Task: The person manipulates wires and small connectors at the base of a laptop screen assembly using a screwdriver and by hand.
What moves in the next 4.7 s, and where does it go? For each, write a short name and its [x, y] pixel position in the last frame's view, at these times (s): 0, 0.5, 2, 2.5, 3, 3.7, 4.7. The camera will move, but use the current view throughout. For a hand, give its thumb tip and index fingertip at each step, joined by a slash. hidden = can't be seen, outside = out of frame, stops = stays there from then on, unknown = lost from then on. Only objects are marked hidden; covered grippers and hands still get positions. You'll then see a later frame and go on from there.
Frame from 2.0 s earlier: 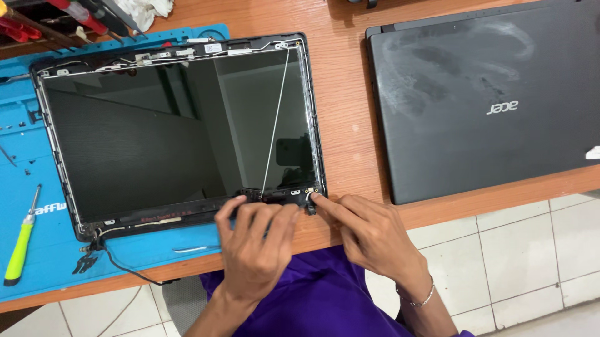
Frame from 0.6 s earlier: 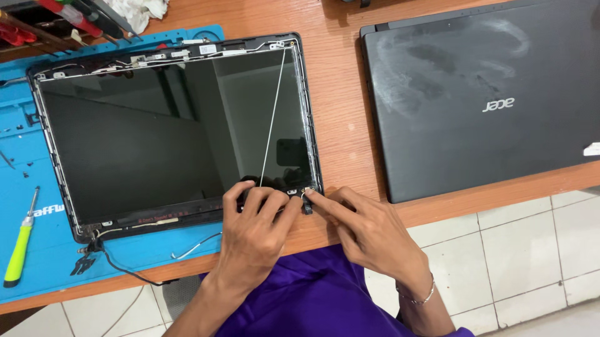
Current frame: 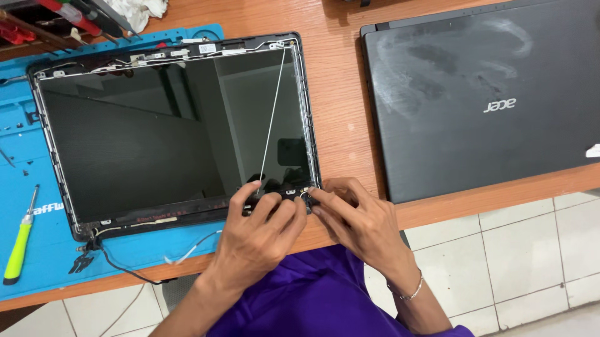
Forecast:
metal hinge with long thin bracket: [267, 142] [268, 141] [261, 142] [259, 142] [259, 142] [258, 144] [245, 162]
thin white antenna wire: [200, 243] [301, 195] [302, 197] [302, 196] [302, 195] [304, 200] [198, 256]
left hand: [295, 214]/[297, 203] [288, 213]/[293, 200] [293, 207]/[294, 196] [293, 212]/[293, 200] [282, 216]/[294, 198] [287, 223]/[299, 204] [293, 230]/[296, 214]

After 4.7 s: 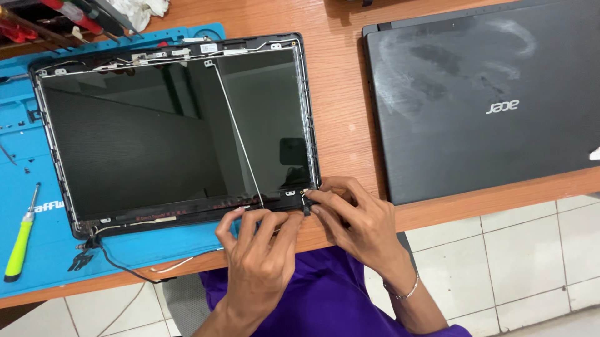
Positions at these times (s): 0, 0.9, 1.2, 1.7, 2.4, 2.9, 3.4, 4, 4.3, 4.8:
metal hinge with long thin bracket: [247, 161] [232, 156] [227, 160] [221, 156] [236, 151] [181, 144] [119, 215] [294, 114] [305, 118] [324, 133]
thin white antenna wire: [199, 256] [184, 265] [179, 260] [248, 241] [257, 233] [241, 209] [222, 210] [198, 251] [199, 254] [184, 266]
left hand: [294, 230]/[296, 213] [276, 231]/[288, 214] [284, 230]/[288, 218] [241, 181]/[231, 190] [247, 204]/[236, 223] [186, 167]/[182, 173] [91, 214]/[104, 215] [287, 179]/[285, 179] [298, 183]/[294, 177] [304, 182]/[303, 189]
right hand: [314, 207]/[311, 192] [313, 223]/[305, 211] [304, 228]/[298, 214] [309, 230]/[296, 214] [296, 232]/[286, 218] [286, 234]/[281, 219] [290, 236]/[279, 221] [331, 209]/[330, 195] [331, 206]/[328, 194] [327, 175]/[325, 139]

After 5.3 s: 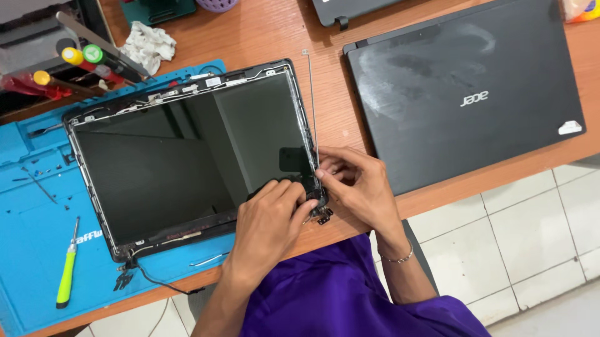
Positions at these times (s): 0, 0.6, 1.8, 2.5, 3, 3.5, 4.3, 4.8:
metal hinge with long thin bracket: [314, 146] [311, 151] [306, 150] [306, 149] [306, 149] [308, 149] [308, 149] [296, 148]
left hand: [316, 202]/[302, 201] [307, 211]/[311, 194] [293, 205]/[296, 194] [299, 209]/[301, 194] [302, 216]/[301, 197] [301, 219]/[304, 197] [299, 225]/[305, 200] [110, 223]/[79, 209]
right hand: [319, 173]/[318, 148] [319, 170]/[316, 153] [314, 169]/[311, 145] [314, 168]/[311, 144] [312, 169]/[310, 142] [319, 193]/[312, 158] [314, 190]/[312, 148] [308, 164]/[309, 140]

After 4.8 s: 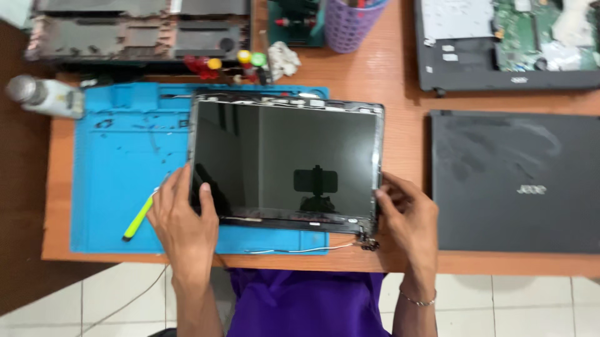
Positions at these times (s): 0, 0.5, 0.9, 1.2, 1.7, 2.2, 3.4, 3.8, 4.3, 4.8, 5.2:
lime green screwdriver: [142, 213] [142, 213] [142, 213] [145, 204] [150, 207] [294, 204] [331, 214] [337, 214] hidden hidden hidden
left hand: [205, 186]/[187, 166] [195, 192]/[178, 175] [176, 191]/[163, 173] [131, 209]/[117, 196] [138, 212]/[132, 208] [287, 207]/[287, 195] [333, 226]/[343, 215] [358, 238]/[350, 220] [370, 236]/[373, 224] [367, 232]/[375, 216] [355, 230]/[367, 211]
right hand: [377, 192]/[383, 172] [375, 183]/[380, 167] [372, 182]/[376, 166] [373, 182]/[377, 167] [370, 180]/[377, 160] [350, 212]/[352, 196] [370, 229]/[385, 192] [369, 227]/[386, 191] [376, 228]/[387, 192] stops

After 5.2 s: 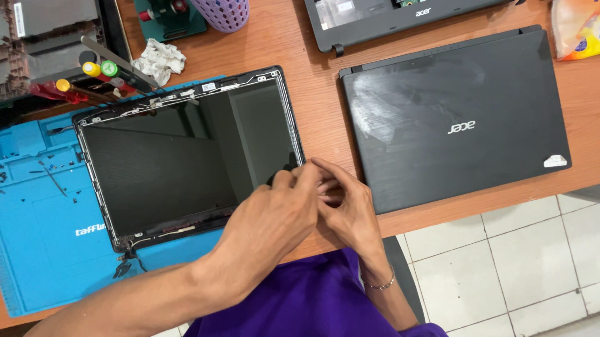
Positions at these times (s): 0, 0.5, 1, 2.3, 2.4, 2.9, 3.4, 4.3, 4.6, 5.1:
left hand: [279, 207]/[287, 184] [294, 207]/[294, 190] [286, 203]/[285, 182] [292, 208]/[296, 190] [299, 212]/[303, 195] [302, 213]/[301, 202] [300, 210]/[299, 194] [271, 205]/[280, 191] [270, 206]/[283, 188] [290, 211]/[292, 194]

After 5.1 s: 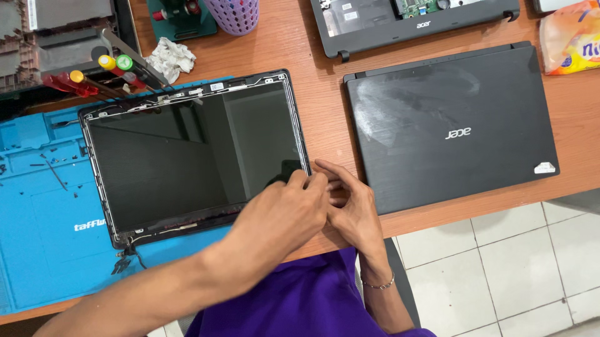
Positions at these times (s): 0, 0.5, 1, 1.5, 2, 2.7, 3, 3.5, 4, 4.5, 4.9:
lime green screwdriver: hidden hidden [255, 179] [96, 209] [88, 213] [45, 241] [46, 234] [43, 237] [54, 239] [52, 255] [92, 274]
left hand: [296, 209]/[299, 193] [299, 211]/[301, 202] [249, 187]/[242, 182] [87, 221]/[101, 220] [75, 223]/[102, 222] [42, 250]/[42, 246] [44, 244]/[44, 239] [39, 246]/[41, 243] [42, 249]/[47, 245] [44, 266]/[48, 263] [81, 284]/[82, 278]
right hand: [317, 200]/[317, 162] [314, 205]/[318, 162] [315, 202]/[316, 165] [306, 171]/[306, 152] [309, 169]/[311, 152] [138, 195]/[125, 169] [79, 205]/[62, 186] [73, 208]/[55, 184] [69, 212]/[68, 202] [108, 206]/[95, 197] [130, 229]/[117, 220]

